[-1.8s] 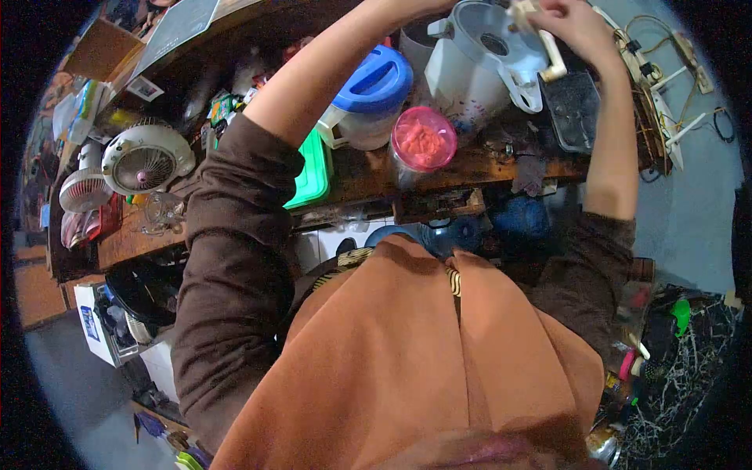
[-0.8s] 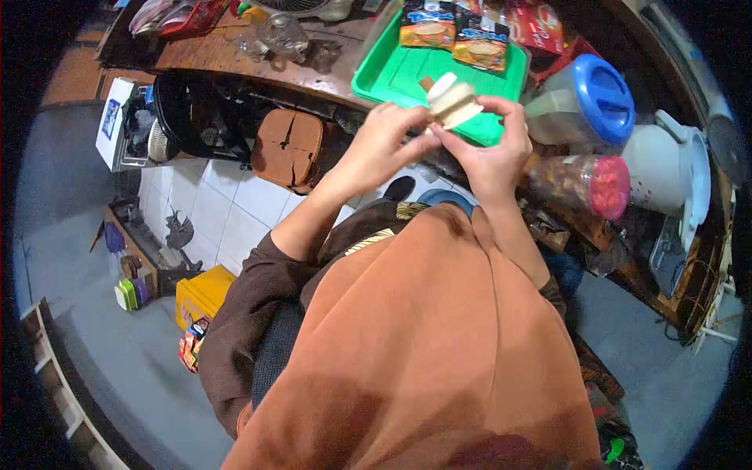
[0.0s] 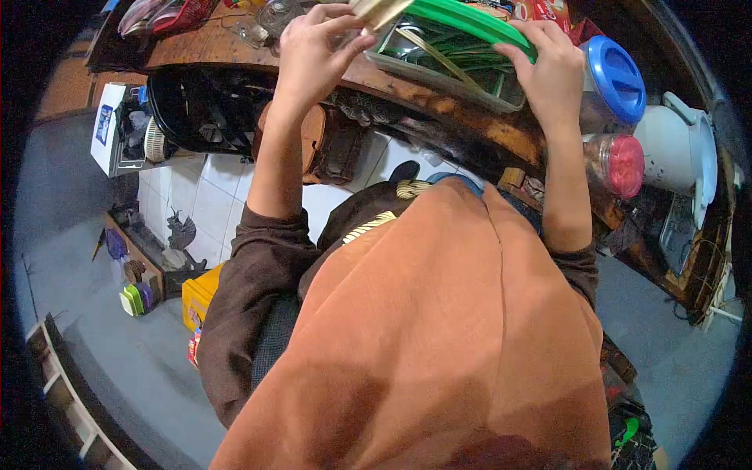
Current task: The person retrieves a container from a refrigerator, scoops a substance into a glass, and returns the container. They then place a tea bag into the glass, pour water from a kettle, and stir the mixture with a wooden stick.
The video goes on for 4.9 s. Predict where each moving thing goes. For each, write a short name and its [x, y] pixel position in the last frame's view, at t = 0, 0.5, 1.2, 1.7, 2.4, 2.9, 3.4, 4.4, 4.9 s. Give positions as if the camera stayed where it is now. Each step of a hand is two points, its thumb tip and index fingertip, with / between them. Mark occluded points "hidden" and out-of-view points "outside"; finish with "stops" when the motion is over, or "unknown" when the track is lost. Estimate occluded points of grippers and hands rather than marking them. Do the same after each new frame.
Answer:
cream plastic pump stopper with spout: [380, 12] [400, 8] [405, 7] [461, 12] [463, 31] [452, 26] stops
green rectangular container lid: [464, 20] [487, 15] [457, 50] [493, 45] [470, 57] [478, 62] stops
wooden chopstick: [439, 58] [439, 58] [490, 79] [516, 92] [434, 106] [515, 144] [666, 231] [730, 231] hidden
left hand: [366, 36]/[352, 22] [393, 33]/[377, 15] [382, 22]/[370, 15] [441, 25]/[428, 19] [449, 26]/[442, 15] [434, 30]/[427, 14] [614, 193]/[627, 178] [700, 143]/[710, 113] unknown
right hand: [499, 43]/[509, 24] [470, 62]/[471, 56] [466, 57]/[461, 59] [514, 73]/[507, 78] [459, 88]/[416, 106] [534, 200]/[529, 216] [612, 251]/[605, 238] unknown

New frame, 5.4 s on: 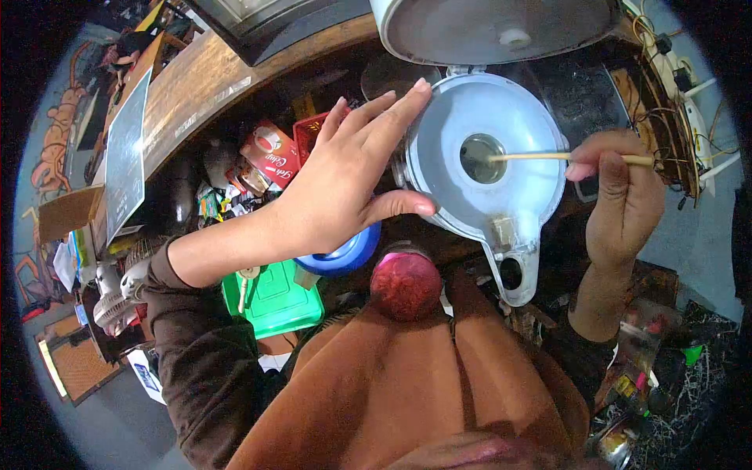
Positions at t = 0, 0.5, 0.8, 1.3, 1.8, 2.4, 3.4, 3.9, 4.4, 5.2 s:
wooden chopstick: [572, 156] [582, 168] [577, 172] [580, 157] [597, 197] [620, 235] [604, 319] hidden hidden hidden
thin metal thermos tube: hidden hidden hidden hidden [482, 173] [477, 171] [492, 197] hidden hidden [508, 154]
left hand: [427, 214]/[426, 88] [427, 215]/[424, 89] [427, 213]/[423, 90] [428, 212]/[425, 88] [428, 207]/[420, 91] [473, 188]/[492, 156] [494, 199]/[526, 144] unknown
right hand: [611, 148]/[582, 154] [647, 182]/[608, 165] [634, 182]/[594, 166] [633, 149]/[601, 149] [664, 228]/[639, 210] [693, 289]/[665, 250] [673, 436]/[677, 365] unknown

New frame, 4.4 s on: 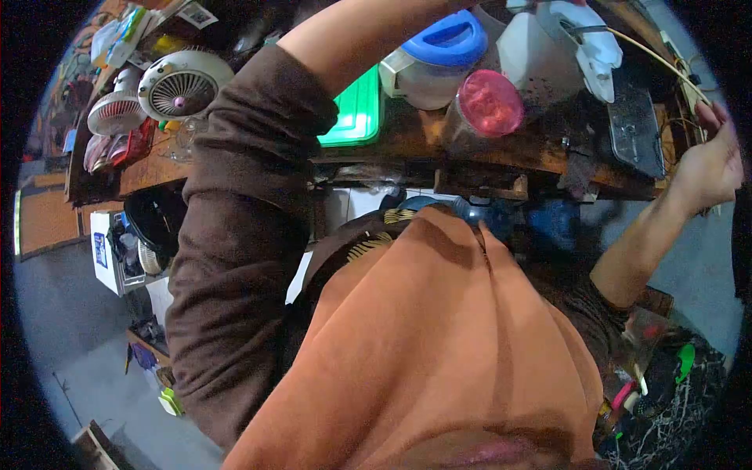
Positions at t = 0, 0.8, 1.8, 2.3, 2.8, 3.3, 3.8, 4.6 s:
thin metal thermos tube: hidden [588, 29] [574, 34] [574, 34] hidden hidden hidden hidden
left hand: [581, 5]/outside [602, 33]/[601, 17] unknown

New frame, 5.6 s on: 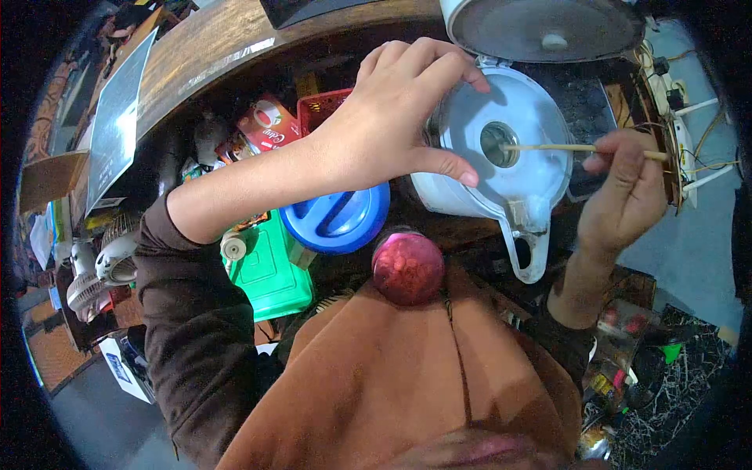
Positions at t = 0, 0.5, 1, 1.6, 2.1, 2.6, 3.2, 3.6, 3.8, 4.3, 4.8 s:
wooden chopstick: [587, 148] [624, 226] [652, 307] [633, 333] [639, 360] [634, 328] [623, 372] [620, 378] [618, 381] [624, 383] [277, 257]
thin metal thermos tube: [503, 146] [509, 160] [528, 181] [558, 240] [565, 280] [542, 273] [538, 323] [528, 305] [523, 296] [506, 268] [487, 239]
left hand: [460, 176]/[478, 84] [495, 182]/[513, 147] [522, 209]/[532, 164] [546, 227]/[562, 221] [570, 256]/[617, 228] [304, 257]/[277, 228] [466, 278]/[532, 281] unknown
right hand: [635, 141]/[607, 141] [694, 291]/[659, 259] [680, 415]/[681, 333] [665, 434]/[670, 384] [663, 444]/[666, 398] [665, 420]/[668, 381] [638, 450]/[646, 410] unknown

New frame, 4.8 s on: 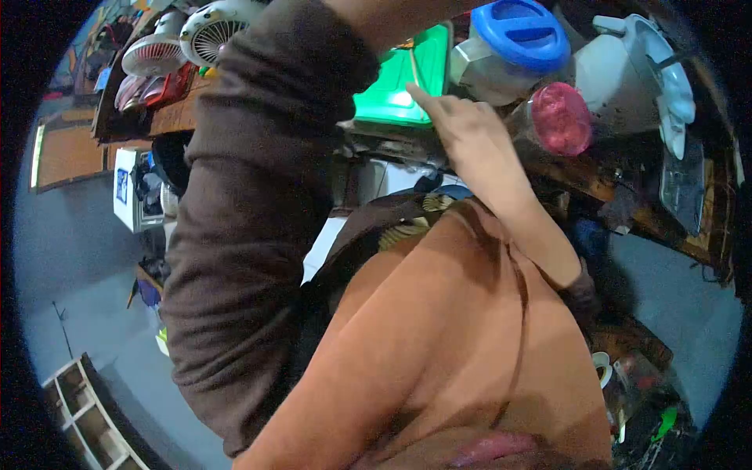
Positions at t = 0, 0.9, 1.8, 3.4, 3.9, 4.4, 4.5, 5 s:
cream plastic pump stopper with spout: [359, 50] [359, 50] [609, 45] hidden hidden hidden hidden hidden
wooden chopstick: [415, 70] [429, 94] [429, 94] [429, 94] [429, 94] [429, 94] [429, 94] hidden
thin metal thermos tube: [670, 60] hidden [673, 91] hidden hidden [670, 79] stops

